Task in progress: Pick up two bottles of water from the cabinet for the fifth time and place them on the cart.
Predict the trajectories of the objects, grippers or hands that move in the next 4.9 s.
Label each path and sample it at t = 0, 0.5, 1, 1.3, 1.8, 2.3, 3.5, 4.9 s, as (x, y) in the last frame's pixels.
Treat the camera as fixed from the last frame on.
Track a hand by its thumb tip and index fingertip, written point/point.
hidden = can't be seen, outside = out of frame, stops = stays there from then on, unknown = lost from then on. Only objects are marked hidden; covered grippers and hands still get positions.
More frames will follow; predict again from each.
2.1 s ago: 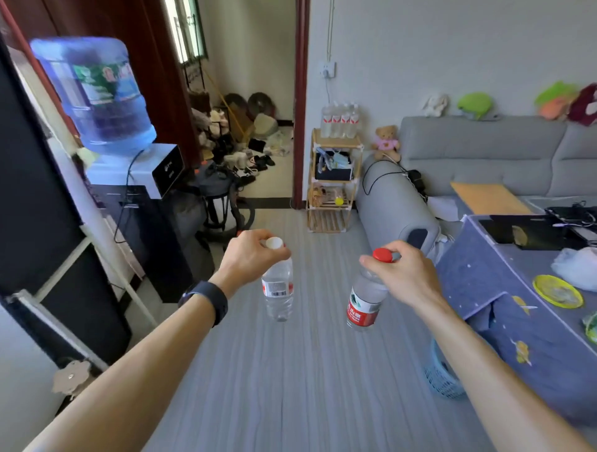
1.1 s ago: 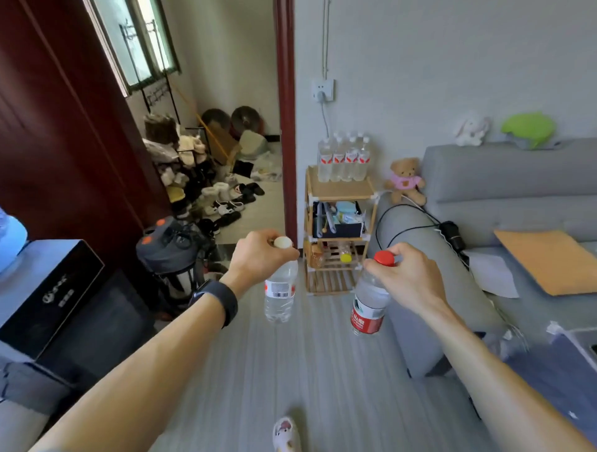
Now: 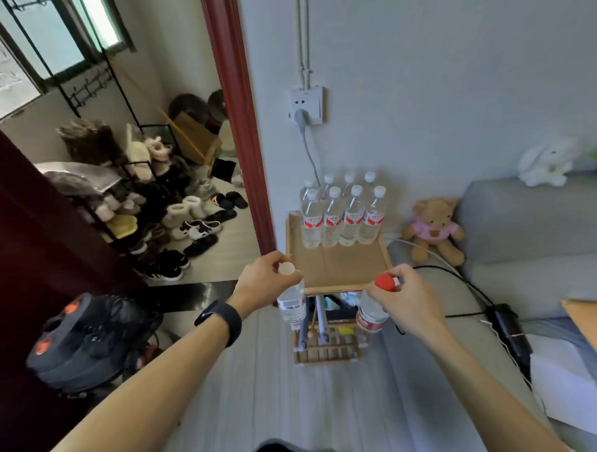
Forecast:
white-capped water bottle: (291, 298) (310, 237) (312, 230) (313, 232) (314, 227) (313, 226) (315, 228) (316, 231)
red-capped water bottle: (374, 308) (360, 243) (342, 231) (348, 236) (343, 229) (334, 222) (337, 222) (337, 228)
left hand: (300, 271)/(293, 268) (320, 222)/(318, 218) (323, 216)/(315, 216) (328, 229)/(308, 220) (325, 228)/(313, 213) (327, 231)/(306, 216) (327, 231)/(310, 221) (314, 322)/(297, 317)
right hand: (369, 284)/(382, 282) (356, 226)/(366, 225) (337, 217)/(345, 214) (340, 230)/(354, 224) (338, 228)/(343, 219) (328, 220)/(341, 213) (328, 222)/(331, 215) (342, 290)/(336, 296)

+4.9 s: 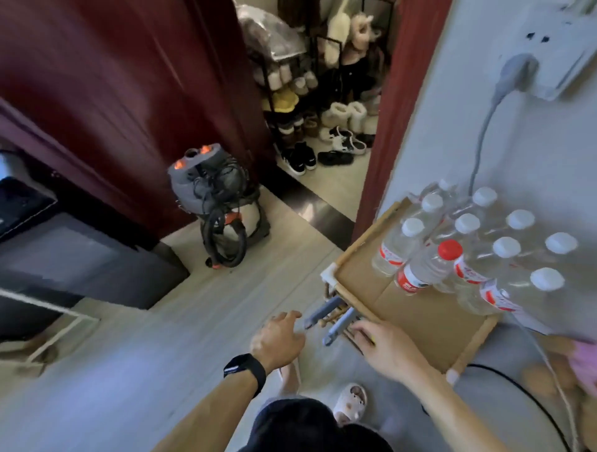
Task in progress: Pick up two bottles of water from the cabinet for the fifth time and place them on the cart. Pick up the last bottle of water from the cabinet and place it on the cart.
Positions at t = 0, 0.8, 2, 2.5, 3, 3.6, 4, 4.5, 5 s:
left hand: (304, 332)/(300, 310) outside unknown
right hand: (358, 334)/(350, 331) outside unknown

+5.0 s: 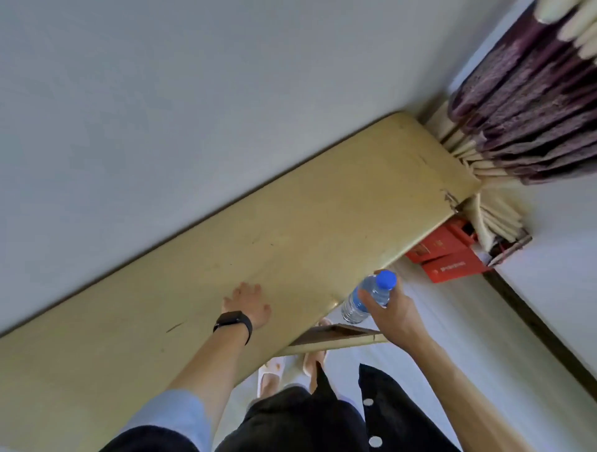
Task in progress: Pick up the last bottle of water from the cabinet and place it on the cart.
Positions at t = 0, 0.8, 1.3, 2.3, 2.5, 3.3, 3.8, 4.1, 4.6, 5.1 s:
blue-capped water bottle: (367, 298) outside hidden hidden hidden hidden hidden hidden hidden hidden
left hand: (265, 304)/(256, 287) outside unknown
right hand: (361, 290)/(375, 281) outside unknown

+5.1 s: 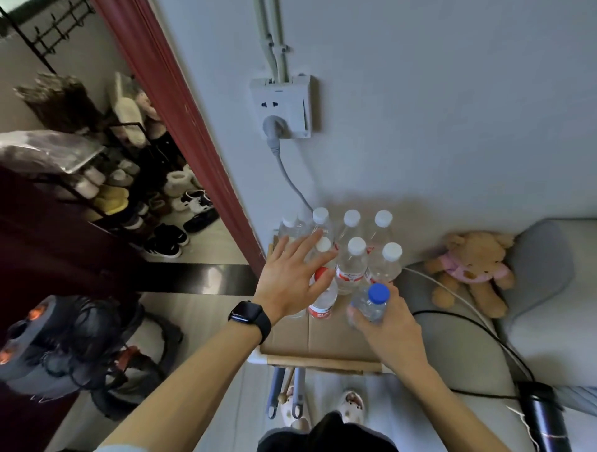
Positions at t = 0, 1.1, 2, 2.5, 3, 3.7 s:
blue-capped water bottle: (368, 306) (353, 295) (354, 293) (353, 296) stops
left hand: (330, 268)/(335, 250) (329, 269)/(333, 251) (330, 265)/(329, 231) (338, 265)/(330, 229) (339, 264)/(327, 227) (357, 274)/(330, 226)
right hand: (351, 310)/(375, 281) (341, 309)/(357, 283) (339, 311)/(353, 276) (349, 301)/(358, 273) (361, 291)/(373, 265) (372, 264)/(359, 239)

